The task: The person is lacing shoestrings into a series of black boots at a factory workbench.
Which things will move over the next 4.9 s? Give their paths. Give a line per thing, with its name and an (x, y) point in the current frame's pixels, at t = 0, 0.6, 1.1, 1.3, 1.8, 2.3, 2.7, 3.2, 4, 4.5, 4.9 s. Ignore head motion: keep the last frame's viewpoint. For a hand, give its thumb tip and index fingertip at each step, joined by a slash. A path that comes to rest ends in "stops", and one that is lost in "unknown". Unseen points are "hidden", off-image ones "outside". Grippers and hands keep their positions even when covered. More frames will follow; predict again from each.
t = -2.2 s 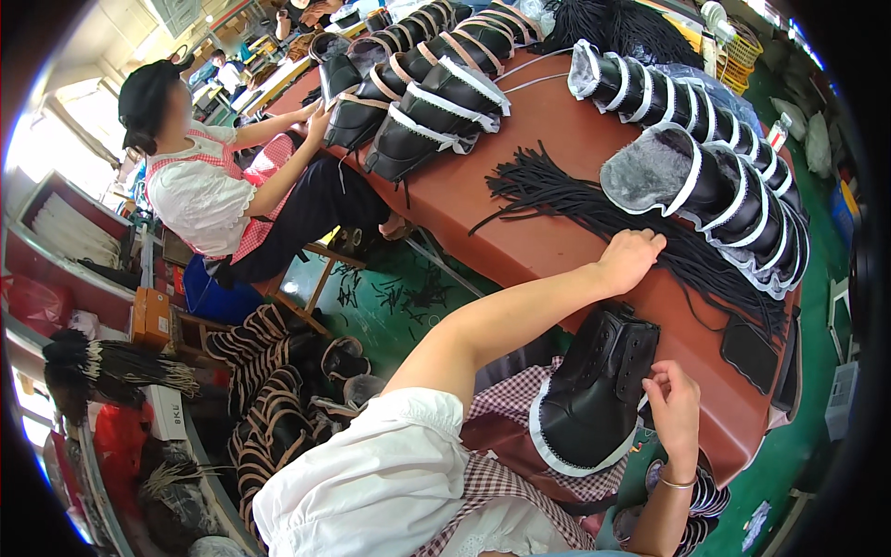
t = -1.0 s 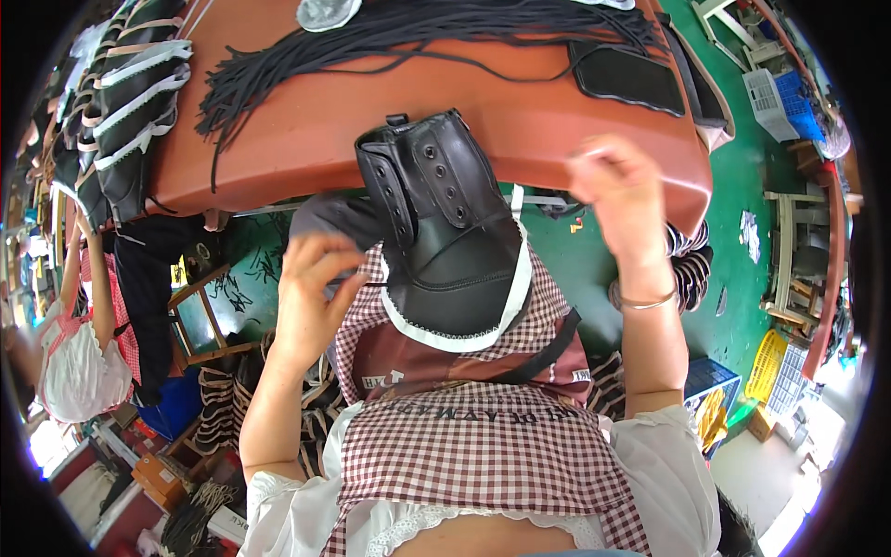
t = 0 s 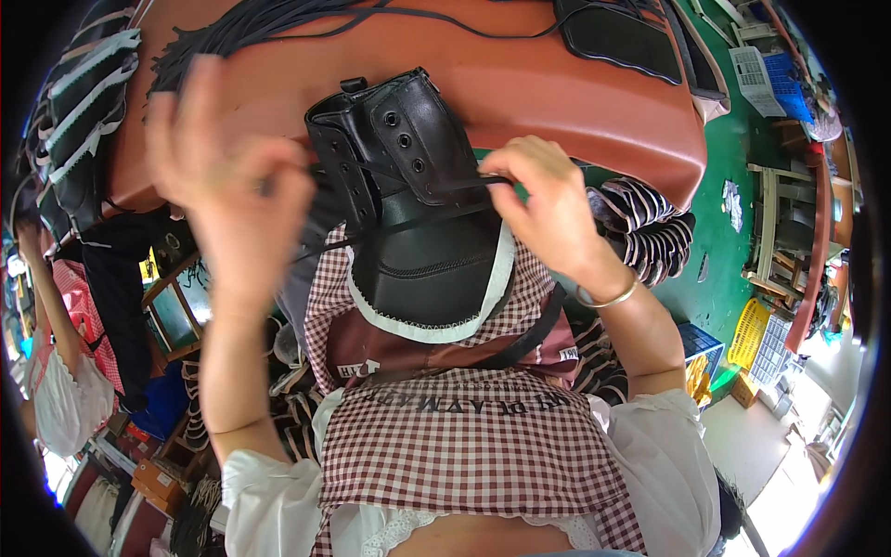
black leather boot upper with white trim: (415, 212) (402, 218) (405, 225) (409, 208) (403, 226) (403, 226) (406, 227) (409, 222) (417, 213) stops
black shoelace: (425, 209) (360, 238) (347, 212) (389, 194) (368, 214) (356, 215) (361, 206) (367, 207) (406, 183) (390, 205) (390, 196)
left hand: (275, 155)/(277, 150) (333, 240)/(330, 222) (155, 306)/(160, 296) (180, 281)/(188, 271) (343, 231)/(344, 220) (354, 228)/(349, 217) (360, 216)/(356, 207) (362, 220)/(355, 207) (363, 204)/(371, 182) (337, 110)/(329, 96) (236, 243)/(233, 242)
right hand: (496, 186)/(493, 176) (492, 252)/(486, 240) (381, 162)/(386, 152) (387, 22)/(388, 22) (391, 199)/(387, 194) (391, 214)/(394, 207) (391, 210)/(391, 206) (388, 196)/(398, 191) (456, 161)/(445, 143) (448, 166)/(455, 158) (617, 91)/(615, 80)

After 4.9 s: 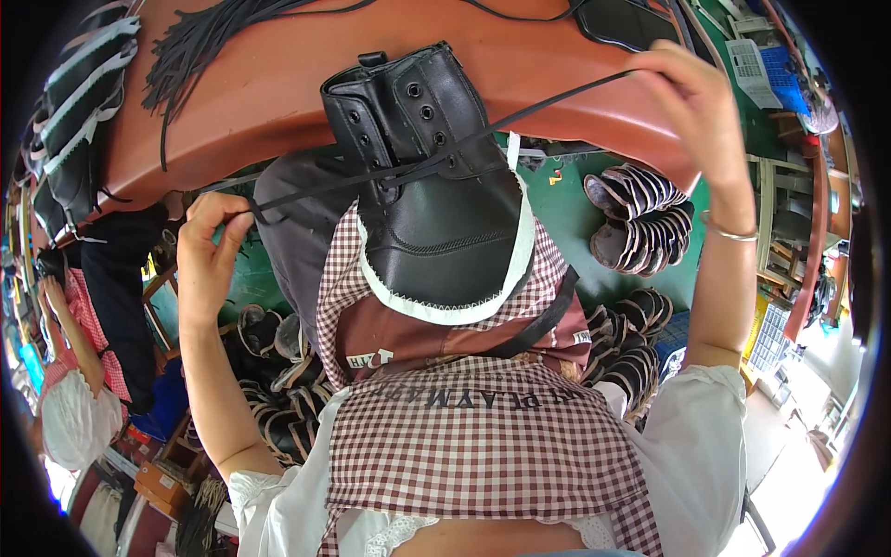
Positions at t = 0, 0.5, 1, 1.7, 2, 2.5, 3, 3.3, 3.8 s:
black leather boot upper with white trim: (432, 188) (432, 188) (440, 188) (446, 189) (443, 189) (449, 189) (440, 183) (432, 191) (411, 194)
black shoelace: (415, 170) (422, 167) (449, 147) (454, 155) (451, 155) (461, 140) (415, 161) (386, 168) (364, 158)
left hand: (243, 222)/(240, 221) (285, 203)/(282, 185) (414, 156)/(415, 147) unknown
right hand: (639, 79)/(637, 68) (709, 83)/(699, 77) (473, 147)/(471, 139) (469, 144)/(460, 132) (463, 144)/(461, 138) (458, 151)/(466, 138) (465, 141)/(469, 121) (424, 122)/(414, 110) (385, 138)/(389, 126)

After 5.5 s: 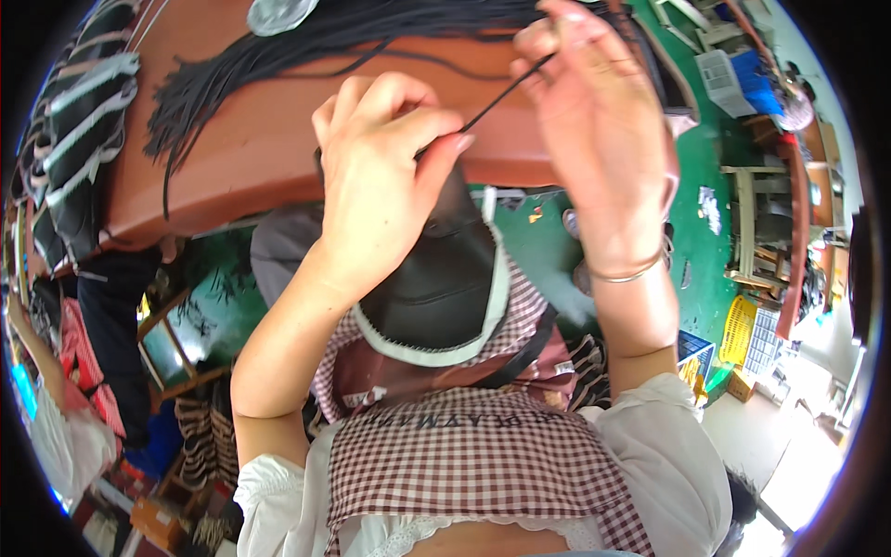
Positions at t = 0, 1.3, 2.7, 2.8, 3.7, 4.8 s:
black leather boot upper with white trim: (429, 237) (421, 232) (421, 229) (421, 229) (414, 240) (404, 246)
black shoelace: (471, 125) (412, 165) (393, 200) (393, 200) (383, 205) (348, 208)
left hand: (451, 146)/(453, 127) (387, 180)/(391, 161) (307, 190)/(309, 177) (254, 198)/(255, 185) (190, 224)/(211, 198) (353, 207)/(319, 190)
right hand: (560, 36)/(548, 22) (423, 166)/(427, 159) (456, 139)/(455, 124) (480, 127)/(474, 110) (401, 136)/(377, 130) (369, 192)/(360, 184)

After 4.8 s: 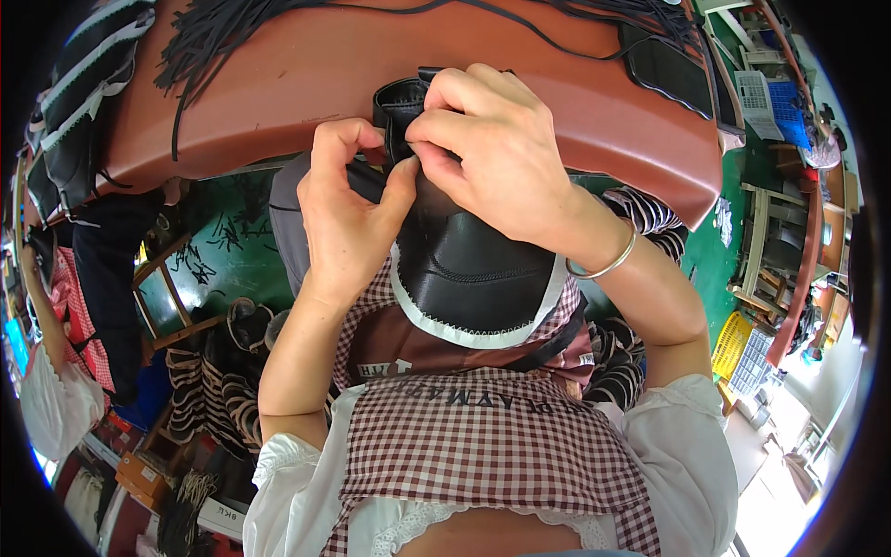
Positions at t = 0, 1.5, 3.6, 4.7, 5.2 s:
black leather boot upper with white trim: (462, 216) (469, 216) (466, 209) (484, 210) (485, 210)
black shoelace: (404, 164) (444, 177) (464, 172) (481, 162) (469, 156)
left hand: (407, 164)/(372, 139) (364, 214)/(357, 205) (416, 176)/(415, 159) (443, 161)/(451, 149) (368, 172)/(364, 165)
right hand: (432, 149)/(426, 139) (464, 105)/(455, 92) (830, 193)/(808, 147) (501, 163)/(510, 161) (504, 152)/(517, 132)

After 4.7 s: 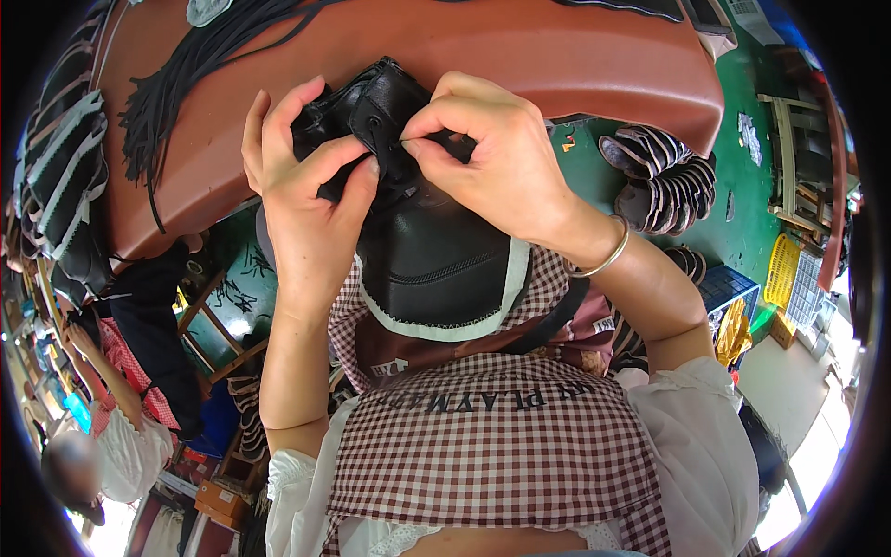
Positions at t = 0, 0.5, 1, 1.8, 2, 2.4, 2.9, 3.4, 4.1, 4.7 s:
black leather boot upper with white trim: (420, 202) (419, 202) (398, 213) (386, 217) (388, 216) (390, 212) (369, 234) (380, 222) (414, 212) (397, 205)
black shoelace: (398, 156) (376, 158) (343, 190) (339, 178) (337, 174) (338, 166) (318, 132) (338, 164) (419, 154) (383, 156)
left hand: (365, 166)/(364, 155) (286, 208)/(278, 205) (131, 348)/(147, 326) (313, 171)/(312, 164) (312, 170)/(311, 162) (320, 167)/(319, 162) (339, 130)/(340, 105) (284, 125)/(283, 102) (381, 137)/(383, 121) (325, 141)/(318, 121)
right hand: (418, 149)/(424, 146) (420, 136)/(424, 111) (366, 141)/(364, 136) (336, 146)/(334, 138) (340, 140)/(339, 133) (326, 126)/(334, 112) outside (379, 149)/(379, 136) (451, 162)/(416, 149) (510, 54)/(514, 51)

